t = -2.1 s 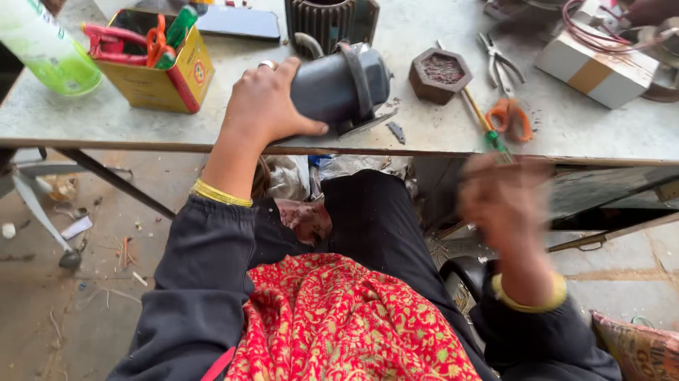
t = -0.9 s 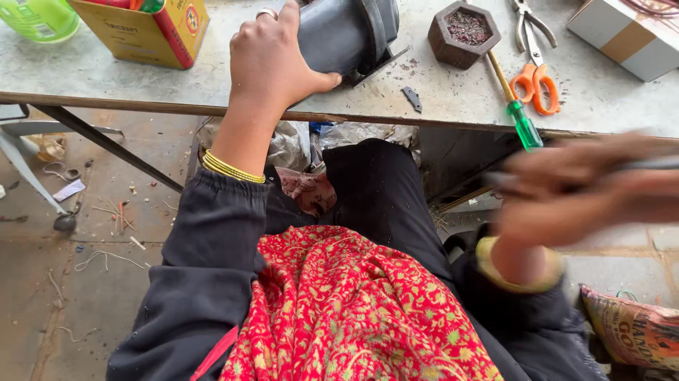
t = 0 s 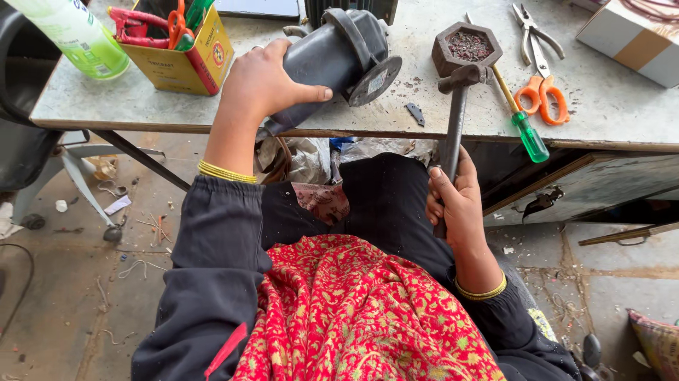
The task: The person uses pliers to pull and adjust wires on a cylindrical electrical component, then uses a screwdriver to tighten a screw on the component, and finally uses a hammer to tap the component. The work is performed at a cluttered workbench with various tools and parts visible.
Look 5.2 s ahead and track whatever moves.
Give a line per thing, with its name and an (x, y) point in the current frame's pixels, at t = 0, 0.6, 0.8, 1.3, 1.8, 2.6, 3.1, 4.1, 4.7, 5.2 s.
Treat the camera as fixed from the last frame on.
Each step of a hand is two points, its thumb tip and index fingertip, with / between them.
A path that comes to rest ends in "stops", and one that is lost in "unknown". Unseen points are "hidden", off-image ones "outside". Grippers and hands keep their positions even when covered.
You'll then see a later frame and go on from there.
dark grey cylindrical motor: (324, 61) (335, 69) (336, 62) (331, 56) (322, 55) (331, 73) (325, 68) (320, 72) (320, 63) (318, 61)
metal claw hammer: (454, 132) (537, 105) (423, 120) (451, 118) (488, 106) (447, 138) (449, 151) (584, 175) (495, 152) (409, 134)
grey motor end cap: (371, 36) (377, 39) (377, 32) (361, 25) (345, 18) (383, 49) (371, 69) (369, 91) (369, 76) (373, 63)
left hand: (327, 96)/(284, 44) (338, 70)/(299, 68) (335, 61)/(298, 64) (327, 59)/(285, 47) (323, 62)/(282, 47) (332, 100)/(302, 46) (316, 113)/(313, 29) (318, 32)/(318, 38) (306, 16)/(310, 27) (309, 7)/(296, 30)
right hand: (434, 171)/(448, 143) (465, 190)/(491, 145) (409, 170)/(405, 156) (396, 157)/(405, 143) (425, 142)/(418, 130) (432, 173)/(428, 161) (428, 184)/(427, 171) (503, 194)/(487, 178) (413, 166)/(424, 157) (430, 162)/(437, 160)

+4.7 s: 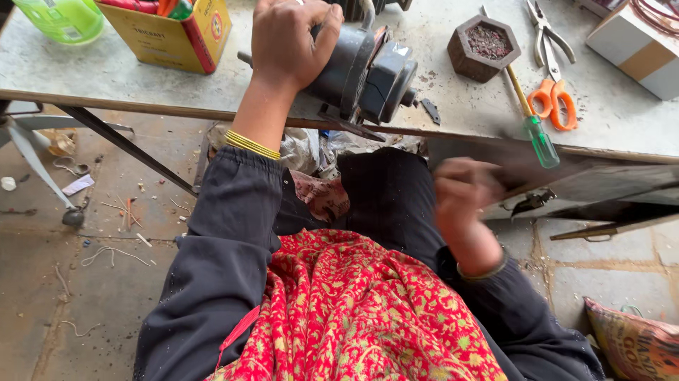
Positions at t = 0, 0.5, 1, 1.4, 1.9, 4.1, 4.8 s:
dark grey cylindrical motor: (339, 66) (336, 63) (332, 67) (333, 66) (329, 65) hidden (350, 47)
metal claw hammer: (515, 175) (420, 145) (414, 149) (488, 101) (465, 108) (479, 109) (479, 109)
grey motor end cap: (389, 85) (395, 71) (389, 75) (385, 77) (386, 78) (398, 90) (425, 80)
left hand: (332, 15)/(332, 26) (334, 6)/(315, 28) (333, 12)/(318, 29) (327, 13)/(320, 24) (325, 16)/(322, 19) unknown
right hand: (431, 182)/(441, 173) (439, 175)/(448, 174) (433, 186)/(439, 183) (486, 137)/(502, 133) (427, 101)/(448, 69) (386, 115)/(413, 62) (418, 112)/(427, 40)

